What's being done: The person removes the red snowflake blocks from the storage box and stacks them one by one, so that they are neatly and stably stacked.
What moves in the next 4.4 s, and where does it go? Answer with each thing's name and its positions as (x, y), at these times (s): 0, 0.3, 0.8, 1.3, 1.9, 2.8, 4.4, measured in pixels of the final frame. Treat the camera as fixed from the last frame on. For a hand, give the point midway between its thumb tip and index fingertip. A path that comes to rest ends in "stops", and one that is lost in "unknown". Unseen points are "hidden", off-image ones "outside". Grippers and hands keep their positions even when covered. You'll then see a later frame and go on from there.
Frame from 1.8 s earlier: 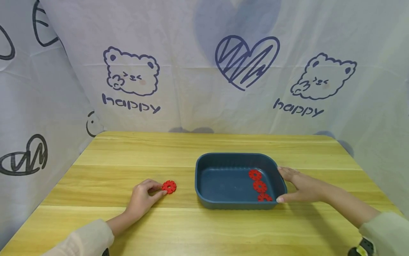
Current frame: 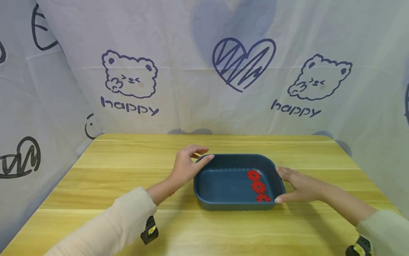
red snowflake block: (254, 176) (254, 176) (254, 176) (254, 176) (254, 176) (251, 179) (224, 178)
left hand: (210, 152) (224, 154) (243, 160) (252, 163) (246, 172) (241, 179) (219, 174)

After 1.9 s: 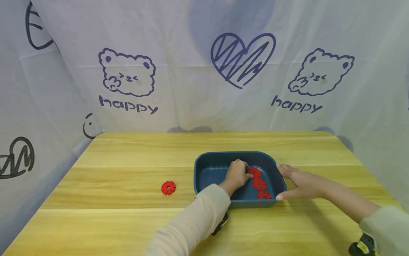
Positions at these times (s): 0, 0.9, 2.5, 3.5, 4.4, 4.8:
red snowflake block: (254, 174) (251, 177) (224, 176) (195, 176) (170, 181) (167, 185)
left hand: (246, 169) (242, 176) (219, 172) (191, 174) (167, 181) (163, 185)

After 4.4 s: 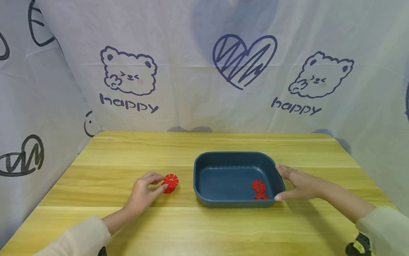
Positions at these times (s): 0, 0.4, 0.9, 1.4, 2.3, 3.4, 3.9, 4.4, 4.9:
left hand: (167, 181) (163, 184) (164, 186) (164, 186) (164, 183) (235, 171) (254, 173) (253, 179) (251, 182)

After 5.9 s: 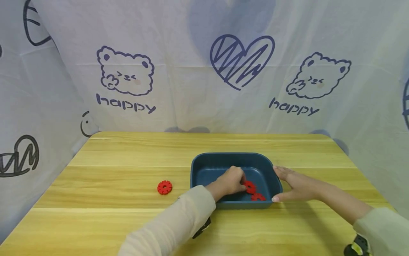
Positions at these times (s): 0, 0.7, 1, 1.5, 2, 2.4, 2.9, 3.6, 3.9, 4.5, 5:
red snowflake block: (249, 187) (235, 187) (232, 186) (221, 181) (207, 173) (193, 174) (176, 175) (163, 185) stops
left hand: (241, 184) (231, 183) (227, 181) (217, 177) (203, 171) (189, 172) (172, 174) (160, 184) stops

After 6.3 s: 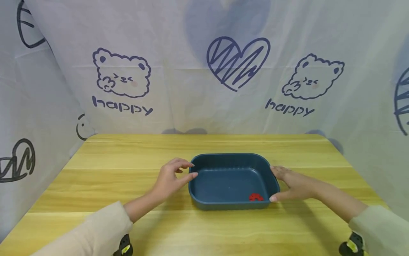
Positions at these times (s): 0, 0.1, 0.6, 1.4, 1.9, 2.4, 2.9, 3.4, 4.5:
red snowflake block: (256, 198) (256, 198) (256, 198) (256, 198) (257, 198) (256, 196) (254, 195) (248, 194) (225, 191)
left hand: (195, 169) (201, 170) (224, 170) (252, 177) (252, 190) (251, 193) (248, 192) (242, 189) (221, 186)

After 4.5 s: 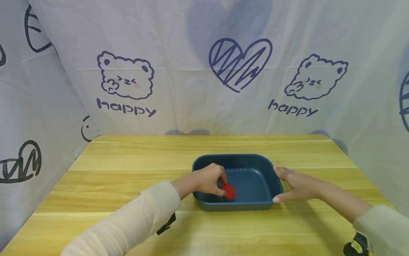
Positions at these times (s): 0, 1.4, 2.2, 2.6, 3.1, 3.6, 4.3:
red snowflake block: (228, 192) (199, 188) (173, 179) (165, 184) (165, 187) stops
left hand: (224, 187) (196, 183) (171, 178) (163, 183) (163, 187) stops

